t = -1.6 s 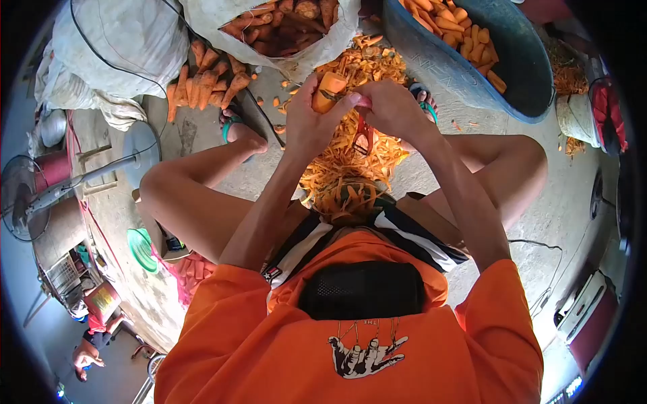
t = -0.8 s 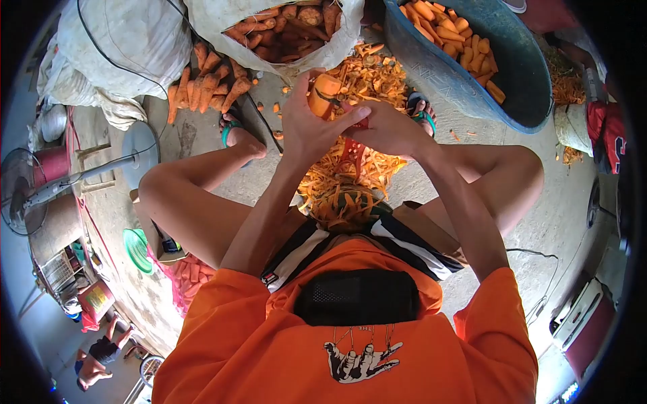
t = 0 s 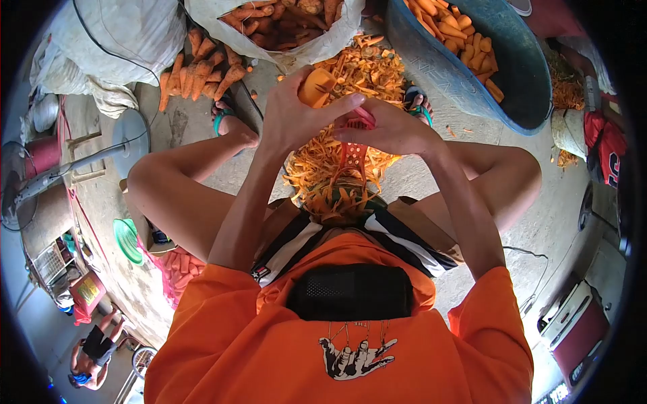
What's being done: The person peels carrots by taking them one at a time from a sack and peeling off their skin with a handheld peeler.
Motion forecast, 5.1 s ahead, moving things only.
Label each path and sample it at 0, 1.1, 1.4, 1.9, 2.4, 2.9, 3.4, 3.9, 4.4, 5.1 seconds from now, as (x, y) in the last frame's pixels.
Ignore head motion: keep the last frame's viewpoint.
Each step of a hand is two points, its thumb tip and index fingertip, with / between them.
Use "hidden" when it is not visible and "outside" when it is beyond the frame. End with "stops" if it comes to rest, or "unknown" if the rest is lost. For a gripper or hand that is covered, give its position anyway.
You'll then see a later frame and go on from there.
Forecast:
short peeled carrot: (316, 88) (316, 87) (318, 77) (326, 78) (326, 95) (426, 32) hidden hidden hidden hidden
pink-handled knife: (354, 114) (370, 86) (372, 84) (362, 86) (410, 53) (570, 74) (566, 67) (548, 60) (533, 38) (525, 30)
red-orange Y peeler: (353, 160) (365, 123) (366, 124) (361, 126) (401, 89) (532, 54) (528, 57) (512, 53) (492, 39) (481, 34)
small unpeeled carrot: hidden hidden hidden hidden hidden hidden hidden outside (311, 26) (200, 64)
left hand: (355, 99)/(326, 85) (332, 106)/(327, 87) (328, 78)/(322, 58) (343, 86)/(327, 70) (328, 97)/(333, 88) (403, 33)/(400, 50) (331, 9)/outside (326, 12)/outside (320, 44)/(297, 28) (189, 80)/(205, 74)
right hand: (339, 134)/(336, 126) (361, 94)/(369, 88) (364, 95)/(371, 88) (360, 100)/(362, 85) (401, 65)/(411, 66) (550, 43)/(545, 36) (543, 43)/(541, 40) (531, 36)/(532, 31) (504, 21)/(505, 15) (491, 15)/(491, 10)

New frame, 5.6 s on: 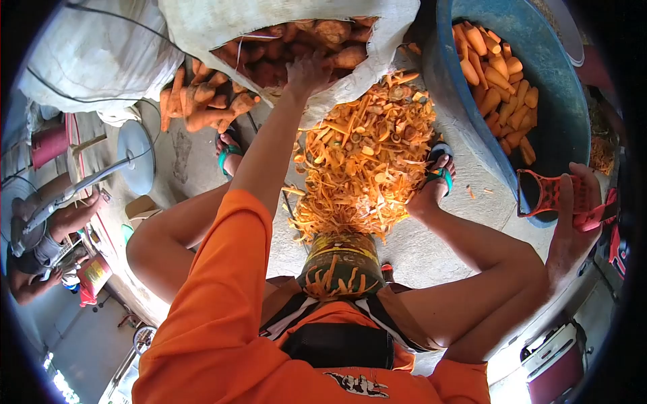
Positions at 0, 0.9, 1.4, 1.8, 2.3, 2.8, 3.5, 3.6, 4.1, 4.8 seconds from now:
pink-handled knife: (594, 216) (558, 230) (389, 232) (385, 192) (420, 272) (470, 222) (461, 226) (460, 263) (405, 306) (465, 270)
red-orange Y peeler: (544, 193) (511, 227) (374, 266) (381, 232) (369, 274) (432, 217) (432, 220) (427, 255) (371, 300) (424, 264)
large tapered carrot: hidden (285, 94) (335, 249) (335, 230) (316, 232) (329, 260) (331, 258) (333, 262) (328, 271) (331, 272)
left hand: (332, 65)/(319, 53) (259, 75)/(296, 73) (349, 255)/(341, 221) (338, 228)/(337, 205) (310, 216)/(333, 200) (332, 245)/(355, 232) (305, 226)/(353, 226) (300, 229)/(357, 228) (327, 246)/(361, 243) (336, 260)/(359, 239)
right hand: (568, 181)/(574, 167) (533, 213)/(544, 200) (377, 249)/(393, 230) (382, 209)/(390, 193) (352, 279)/(365, 261) (412, 215)/(421, 199) (400, 222)/(410, 209) (398, 255)/(405, 242) (351, 301)/(360, 290) (396, 267)/(405, 251)

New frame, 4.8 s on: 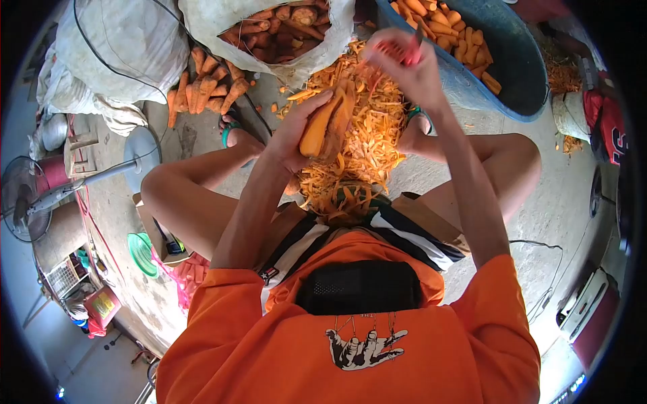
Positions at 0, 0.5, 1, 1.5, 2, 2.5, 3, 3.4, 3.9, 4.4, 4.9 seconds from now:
pink-handled knife: (413, 49) (373, 111) (423, 35) (388, 93) (407, 56) (383, 91) (389, 58) (381, 59) (409, 42) (408, 41) (379, 92)
red-orange Y peeler: (384, 58) (341, 111) (397, 43) (356, 93) (376, 66) (350, 98) (362, 67) (355, 68) (387, 47) (380, 52) (343, 94)
left hand: (325, 93)/(342, 90) (325, 91)/(340, 86) (323, 95)/(344, 91) (315, 84)/(338, 84) (324, 93)/(340, 85) (317, 85)/(344, 88) (314, 93)/(338, 92) (310, 94)/(336, 94) (321, 97)/(342, 95) (311, 90)/(333, 86) (310, 88)/(333, 88)
right hand: (364, 61)/(368, 56) (340, 95)/(341, 85) (376, 39)/(381, 36) (334, 102)/(342, 89) (353, 70)/(361, 63) (337, 99)/(334, 85) (344, 71)/(350, 60) (334, 74)/(339, 61) (368, 47)/(374, 42) (360, 52)/(364, 43) (334, 91)/(332, 79)

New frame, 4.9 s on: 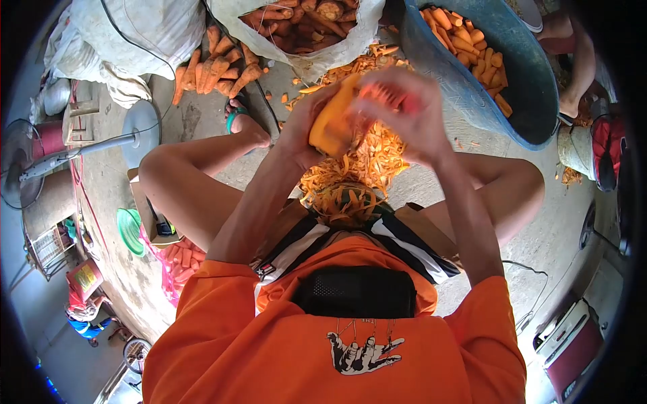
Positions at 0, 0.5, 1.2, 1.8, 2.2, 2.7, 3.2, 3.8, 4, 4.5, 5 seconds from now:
pink-handled knife: (410, 104) (400, 125) (426, 90) (421, 74) (426, 70) (442, 62) (422, 70) (433, 58) (430, 53) (447, 56) (439, 57)
red-orange Y peeler: (374, 99) (364, 114) (386, 92) (396, 73) (400, 66) (417, 60) (394, 73) (411, 60) (414, 65) (424, 57) (418, 57)
large tapered carrot: (336, 120) (340, 125) (338, 119) (340, 125) (341, 128) (345, 124) (343, 126) (345, 122) (347, 128) (342, 119) (340, 121)
left hand: (338, 86)/(359, 90) (337, 89)/(360, 93) (340, 89)/(362, 91) (339, 94)/(356, 97) (341, 93)/(360, 97) (345, 90)/(362, 91) (340, 88)/(359, 94) (346, 89)/(361, 93) (350, 94)/(367, 98) (341, 92)/(361, 96) (336, 94)/(358, 104)
right hand: (366, 94)/(365, 82) (364, 102)/(363, 89) (367, 91)/(372, 84) (379, 77)/(381, 66) (380, 69)/(389, 62) (393, 58)/(401, 50) (381, 71)/(395, 69) (391, 60)/(399, 52) (407, 50)/(424, 44) (403, 52)/(409, 51) (397, 57)/(403, 49)

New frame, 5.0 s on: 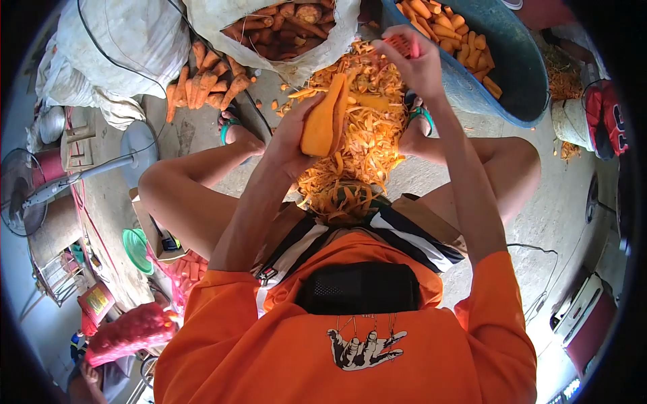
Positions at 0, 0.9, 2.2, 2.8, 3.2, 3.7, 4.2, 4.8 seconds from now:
pink-handled knife: (413, 44) (400, 59) (349, 92) (347, 90) (359, 85) (343, 91) (336, 96) (395, 45)
red-orange Y peeler: (393, 47) (381, 68) (366, 128) (363, 128) (366, 120) (357, 129) (353, 136) (379, 67)
large tapered carrot: (325, 119) (292, 66) (316, 91) (307, 90) (320, 99) (309, 83) (312, 88) (328, 97)
left hand: (317, 94)/(340, 100) (317, 71)/(310, 56) (334, 113)/(331, 96) (326, 109)/(323, 92) (334, 119)/(333, 98) (335, 96)/(320, 73) (339, 99)/(321, 79) (333, 82)/(330, 71)
right hand: (373, 50)/(378, 42) (371, 64)/(376, 62) (357, 100)/(358, 91) (352, 99)/(360, 93) (358, 97)/(368, 95) (352, 103)/(357, 92) (346, 108)/(349, 100) (389, 40)/(389, 52)

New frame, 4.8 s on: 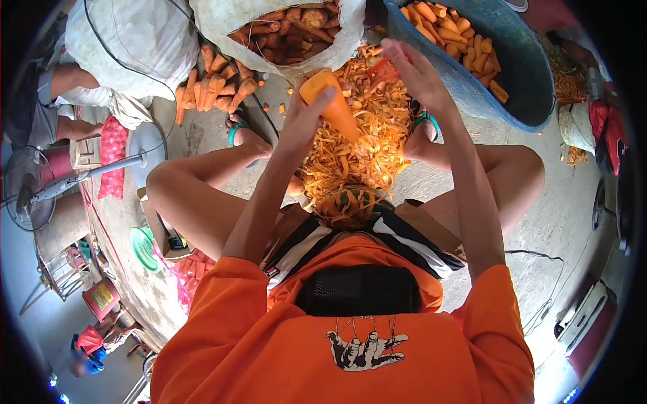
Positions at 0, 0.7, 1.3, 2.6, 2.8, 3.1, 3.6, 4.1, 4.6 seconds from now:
pink-handled knife: (396, 50) (371, 45) (341, 89) (337, 103) (337, 105) (335, 113) (335, 114) (333, 119) (335, 124)
red-orange Y peeler: (380, 73) (324, 58) (316, 55) (320, 62) (319, 62) (312, 63) (303, 63) (297, 63) (291, 60)
large tapered carrot: (330, 103) (324, 118) (321, 115) (318, 118) (317, 118) (312, 116) (308, 110) (304, 109) (301, 106)
left hand: (334, 88)/(332, 76) (312, 81)/(332, 79) (301, 77)/(324, 74) (302, 81)/(323, 84) (303, 84)/(324, 86) (299, 84)/(319, 82) (294, 79)/(312, 76) (289, 81)/(306, 76) (284, 77)/(301, 74)
right hand: (389, 46)/(391, 57) (376, 56)/(370, 63) (340, 162)/(353, 98) (337, 163)/(349, 109) (333, 162)/(348, 112) (331, 160)/(346, 115) (326, 157)/(342, 112) (325, 155)/(344, 122) (322, 150)/(346, 128)

